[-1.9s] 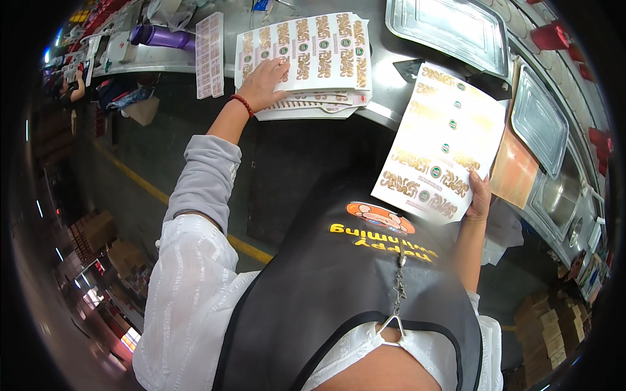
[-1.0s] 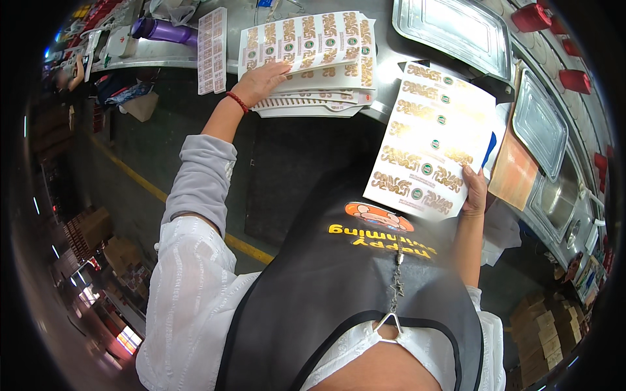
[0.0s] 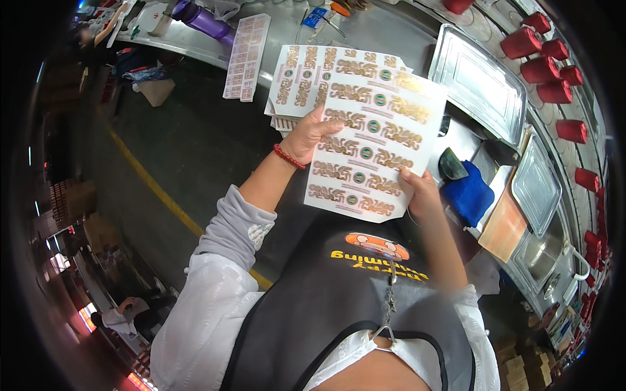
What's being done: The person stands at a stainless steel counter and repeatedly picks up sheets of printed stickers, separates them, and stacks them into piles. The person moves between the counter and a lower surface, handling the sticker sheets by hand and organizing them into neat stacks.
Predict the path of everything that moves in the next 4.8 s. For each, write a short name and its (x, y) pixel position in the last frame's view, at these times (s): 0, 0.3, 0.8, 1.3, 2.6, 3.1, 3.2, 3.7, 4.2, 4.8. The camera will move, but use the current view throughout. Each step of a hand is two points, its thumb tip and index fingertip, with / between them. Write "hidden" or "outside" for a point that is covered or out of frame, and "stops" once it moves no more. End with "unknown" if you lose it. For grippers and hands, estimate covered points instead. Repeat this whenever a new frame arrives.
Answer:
gold and green sticker sheets: (372, 140) (312, 120) (323, 111) (324, 119) (337, 82) (335, 80) (334, 79) (352, 62) (276, 28) (290, 76)
left hand: (343, 126)/(348, 101) (284, 101)/(297, 82) (316, 82)/(325, 76) (319, 89)/(331, 78) (334, 109)/(350, 95) (347, 121)/(356, 97) (347, 120)/(355, 95) (331, 88)/(336, 70) (257, 49)/(253, 57) (237, 70)/(243, 59)
right hand: (403, 172)/(400, 159) (348, 164)/(332, 151) (352, 144)/(348, 137) (356, 146)/(349, 141) (385, 130)/(383, 122) (394, 119)/(387, 111) (396, 115)/(388, 107) (326, 113)/(347, 81) (339, 121)/(346, 97) (353, 121)/(348, 98)

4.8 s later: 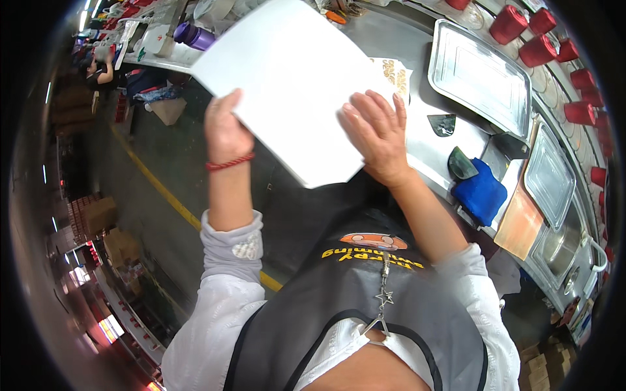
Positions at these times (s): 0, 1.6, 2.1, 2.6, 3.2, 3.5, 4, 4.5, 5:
gold and green sticker sheets: (291, 90) (425, 145) (459, 168) (525, 260) (553, 251) (555, 239) (555, 239) hidden hidden
stack of gold and green sticker sheets: (389, 80) (389, 80) (389, 80) (389, 80) (389, 80) (389, 80) (389, 80) (389, 80) (327, 113)
left hand: (236, 89)/(242, 77) (325, 132)/(372, 123) (451, 153)/(457, 143) (534, 231)/(531, 221) (489, 238)/(486, 233) (479, 237)/(475, 234) (371, 159)/(372, 161) (328, 133)/(337, 131) (331, 138)/(337, 133)
right hand: (358, 133)/(351, 110) (467, 203)/(468, 190) (517, 265)/(502, 221) (526, 284)/(529, 275) (554, 263)/(552, 264) (553, 259)/(549, 261) (512, 198)/(506, 191) (411, 112)/(410, 112) (402, 94)/(402, 100)

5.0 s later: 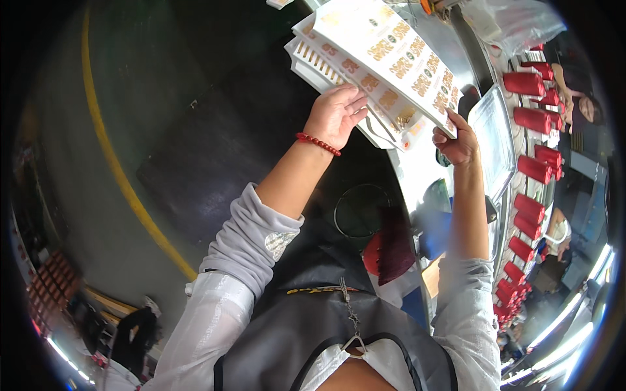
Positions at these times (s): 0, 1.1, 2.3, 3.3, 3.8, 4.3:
stack of gold and green sticker sheets: (393, 61) (387, 62) (239, 218) (242, 250) stops
stack of gold-striped sticker sheets: (352, 88) (352, 88) (352, 88) (352, 88) (339, 17) outside
left hand: (353, 86)/(358, 85) (382, 93)/(365, 81) (252, 256)/(237, 241) (456, 345)/(462, 276) outside/(357, 373) outside/(281, 373)
right hand: (449, 108)/(443, 111) (448, 111)/(438, 112) (293, 235)/(288, 218) (578, 236)/(595, 214) (574, 205)/(559, 165) (604, 217)/(591, 200)

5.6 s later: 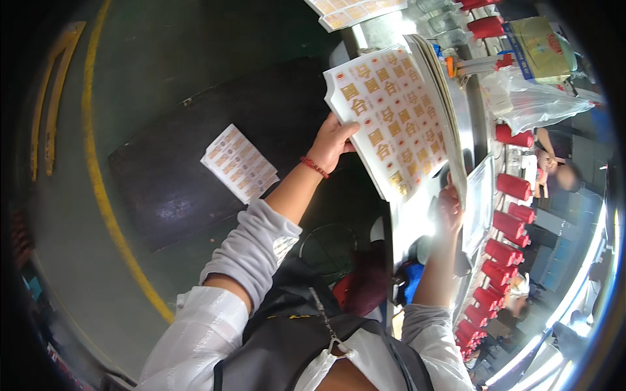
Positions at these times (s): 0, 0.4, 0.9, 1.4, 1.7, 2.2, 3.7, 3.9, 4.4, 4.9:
stack of gold-striped sticker sheets: (393, 119) (392, 118) (392, 122) (380, 115) (381, 121) (384, 132) (361, 120) (359, 123) (331, 191) (359, 211)
left hand: (357, 126)/(358, 111) (341, 116)/(323, 95) (362, 97)/(341, 75) (415, 167)/(432, 141) (432, 193)/(450, 172) (368, 125)/(374, 97) (316, 134)/(323, 128) (301, 145)/(319, 143) (262, 232)/(295, 214) (310, 258)/(311, 248)
right hand: (460, 190)/(455, 190) (455, 188)/(449, 185) (435, 187)/(430, 176) (427, 185)/(424, 169) (429, 185)/(425, 170) (439, 182)/(432, 171) (390, 285)/(397, 277) (380, 287)/(389, 280) (391, 315)/(400, 310) (453, 334)/(451, 332)

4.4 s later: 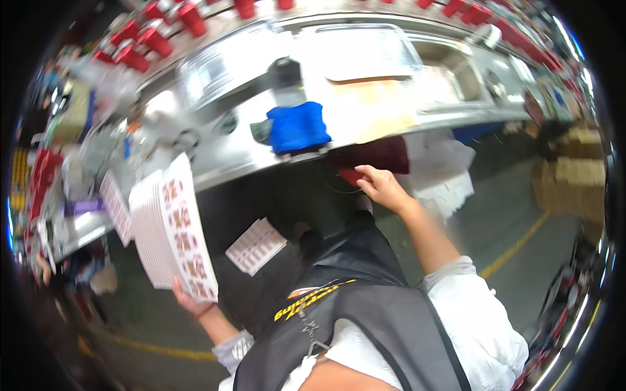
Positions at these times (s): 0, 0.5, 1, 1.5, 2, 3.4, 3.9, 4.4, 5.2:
stack of gold-striped sticker sheets: (171, 230) (193, 217) (213, 221) (212, 239) (213, 237) (246, 268) (261, 314) (278, 307) (289, 298)
left hand: (175, 281)/(182, 256) (202, 261)/(207, 255) (240, 262)/(245, 258) (240, 281)/(242, 276) (240, 280)/(242, 276) (245, 310)/(245, 296) (255, 336)/(254, 331) (280, 325)/(280, 321) (316, 285)/(300, 294)
right hand: (364, 182)/(363, 169) (478, 87)/(477, 90) (461, 52)/(462, 56) (460, 50)/(460, 55) (464, 50)/(462, 54) (378, 179)/(375, 182) (405, 266)/(420, 262) (361, 210)/(366, 205) (305, 269)/(307, 267)

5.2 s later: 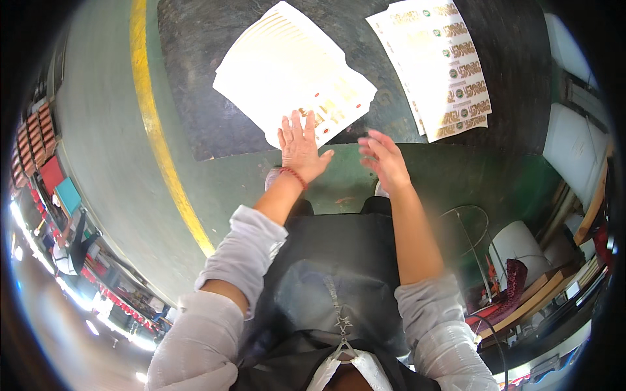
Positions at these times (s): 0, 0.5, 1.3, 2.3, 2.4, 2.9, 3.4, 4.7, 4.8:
left hand: (324, 149)/(304, 111) (318, 143)/(306, 108) (288, 141)/(284, 121) (274, 135)/(273, 125) (279, 136)/(278, 124) (354, 126)/(345, 104) (422, 86)/(409, 80) (408, 92)/(404, 92) (384, 76)/(378, 79)
right hand: (370, 142)/(368, 136) (348, 130)/(354, 119) (335, 133)/(336, 121) (329, 122)/(353, 107) (360, 119)/(378, 110) (467, 107)/(484, 98) (477, 77)/(474, 80) (479, 59)/(486, 51) (446, 54)/(447, 49)

